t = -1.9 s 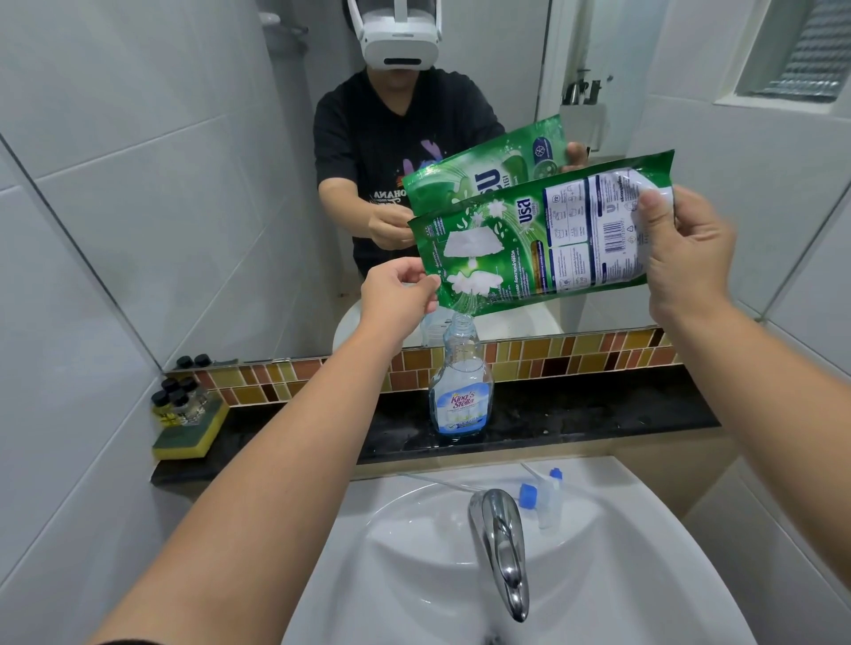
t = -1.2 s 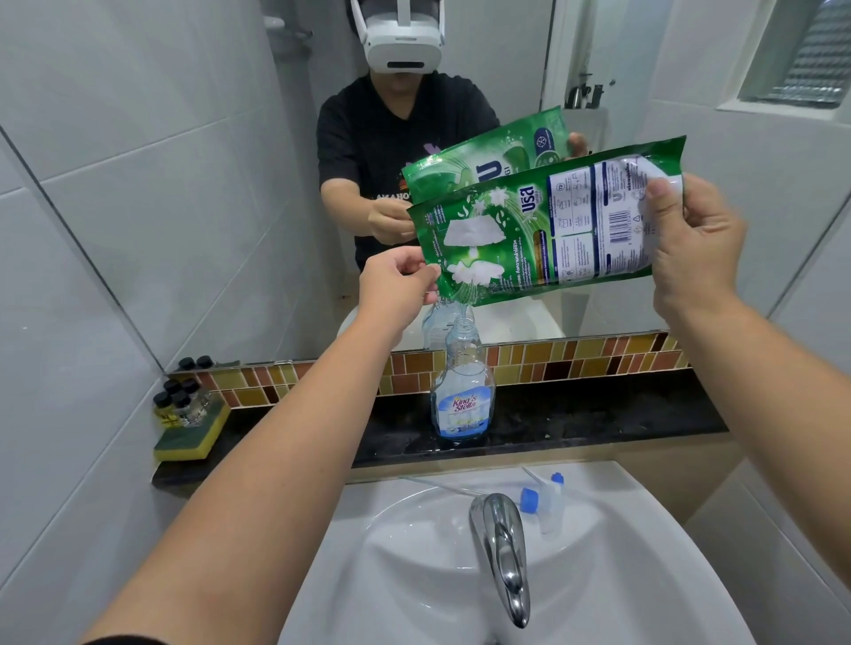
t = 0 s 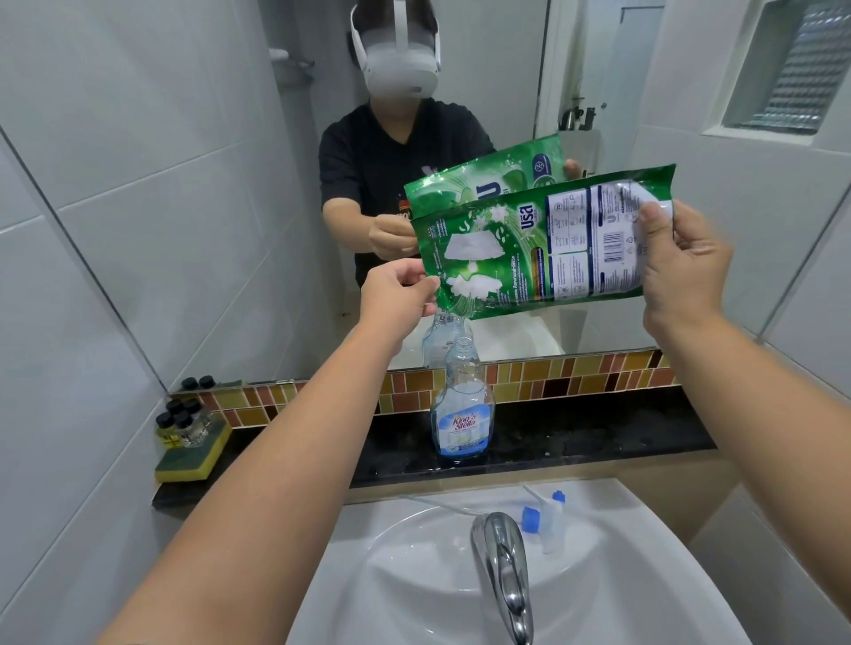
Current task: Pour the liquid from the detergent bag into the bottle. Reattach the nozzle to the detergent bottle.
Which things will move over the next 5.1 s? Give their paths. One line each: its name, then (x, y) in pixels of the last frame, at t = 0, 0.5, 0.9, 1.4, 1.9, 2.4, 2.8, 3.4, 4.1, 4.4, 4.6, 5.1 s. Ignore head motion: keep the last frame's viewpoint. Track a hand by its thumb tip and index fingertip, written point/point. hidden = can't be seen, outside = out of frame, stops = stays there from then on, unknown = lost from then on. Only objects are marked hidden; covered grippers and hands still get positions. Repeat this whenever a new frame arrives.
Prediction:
green detergent refill pouch: (545, 246) (546, 272) (554, 291) (556, 309) (552, 323) (571, 338) (578, 370) (574, 377) stops
white and blue spray nozzle: (548, 521) (548, 521) (548, 521) (548, 521) (548, 521) (548, 521) (548, 521) (548, 521) (548, 521) (544, 520) (545, 521) (529, 524)
left hand: (433, 282)/(441, 270) (434, 290)/(440, 280) (443, 295)/(442, 281) (458, 286)/(458, 273) (473, 264)/(480, 251) (551, 245)/(571, 247) (568, 287)/(590, 290) (570, 305)/(584, 299) (447, 397)/(447, 372) (442, 439)/(401, 405) (454, 438)/(412, 403) (466, 431)/(430, 387)
right hand: (647, 204)/(632, 210) (641, 239)/(628, 242) (653, 275)/(640, 271) (645, 319)/(638, 313) (627, 362)/(615, 356) (591, 412)/(584, 412) (615, 418)/(639, 403) (619, 441)/(625, 428) (580, 530)/(574, 502) (549, 541)/(544, 497) (550, 537)/(545, 497) (526, 529)/(521, 501)

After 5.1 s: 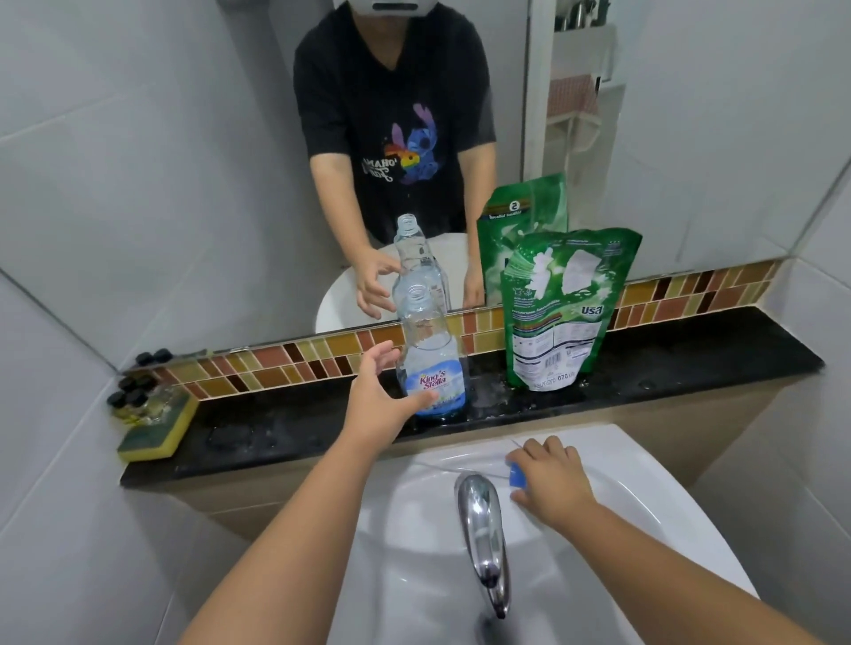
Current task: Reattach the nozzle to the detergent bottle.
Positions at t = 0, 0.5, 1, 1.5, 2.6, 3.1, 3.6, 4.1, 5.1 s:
clear bottle with blue label: (432, 362) (431, 365) (414, 380) (422, 480) (409, 453) (421, 457) (405, 435) (407, 442) (404, 430)
white and blue spray nozzle: (520, 475) (560, 466) (627, 522) (702, 509) (575, 316) (495, 308) (394, 297) (427, 298) (410, 295)
left hand: (435, 390)/(394, 344) (443, 375)/(418, 349) (430, 397)/(397, 361) (445, 496)/(408, 449) (421, 474)/(392, 428) (443, 456)/(403, 413) (426, 456)/(390, 401) (430, 466)/(394, 397) (422, 451)/(389, 396)
right hand: (513, 484)/(508, 455) (568, 471)/(560, 463) (598, 540)/(594, 452) (670, 504)/(623, 458) (578, 320)/(483, 327) (437, 371)/(371, 376) (379, 344)/(308, 225) (457, 315)/(404, 293) (391, 266)/(332, 238)

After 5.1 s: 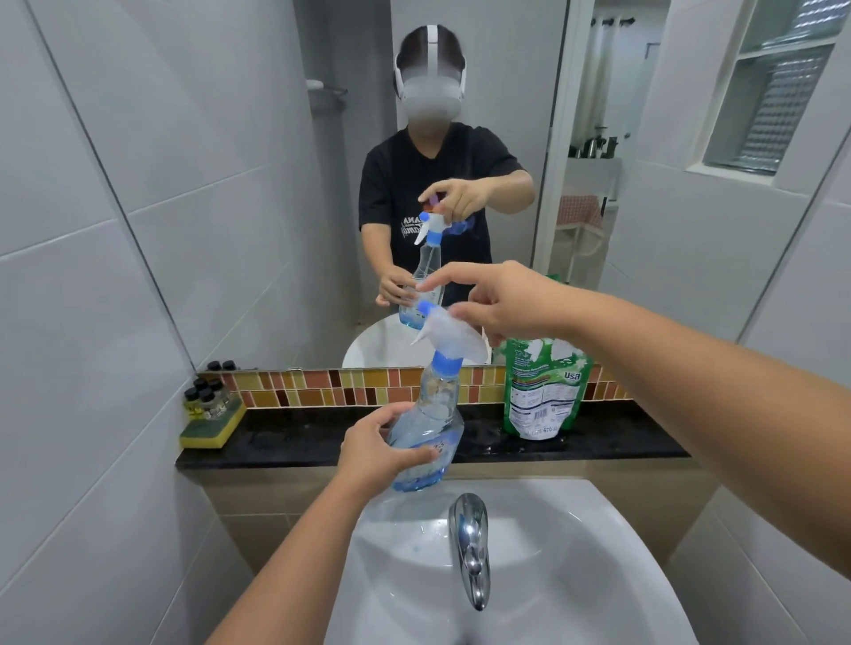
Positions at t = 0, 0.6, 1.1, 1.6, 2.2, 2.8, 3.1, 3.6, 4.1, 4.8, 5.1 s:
clear bottle with blue label: (428, 434) (424, 412) (450, 429) (454, 427) (443, 419) (443, 415) (445, 414) (447, 403) (447, 390) (447, 394) (439, 393)
white and blue spray nozzle: (451, 336) (467, 338) (478, 333) (462, 315) (452, 313) (465, 307) (463, 309) (450, 304) (448, 310) (447, 318) (435, 317)
left hand: (438, 452)/(419, 410) (438, 431)/(419, 390) (452, 449)/(451, 404) (457, 441)/(455, 406) (457, 428)/(434, 396) (458, 414)/(433, 388) (461, 416)/(436, 392) (461, 413)/(433, 377) (453, 405)/(438, 369) (449, 411)/(436, 372) (443, 408)/(428, 370)
right hand: (449, 314)/(421, 294) (434, 311)/(438, 302) (495, 362)/(476, 361) (454, 341)/(449, 341) (459, 340)/(448, 329) (455, 334)/(465, 303) (449, 336)/(456, 306) (445, 315)/(454, 320) (447, 317)/(452, 324) (444, 327)/(440, 324) (431, 327)/(427, 317)

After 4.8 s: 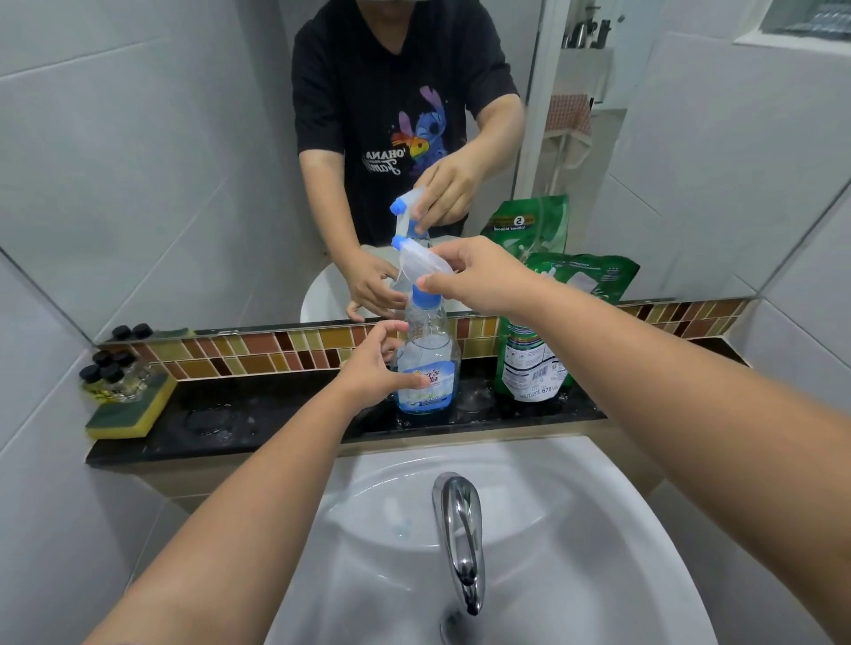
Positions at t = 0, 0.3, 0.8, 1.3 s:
clear bottle with blue label: (427, 363) (417, 363) (262, 356) (197, 371)
white and blue spray nozzle: (423, 265) (407, 264) (211, 256) (132, 279)
left hand: (430, 380)/(412, 330) (422, 377)/(401, 327) (269, 373)/(252, 327) (205, 390)/(196, 343)
right hand: (419, 278)/(413, 273) (401, 280)/(395, 265) (204, 272)/(206, 246) (131, 295)/(133, 274)

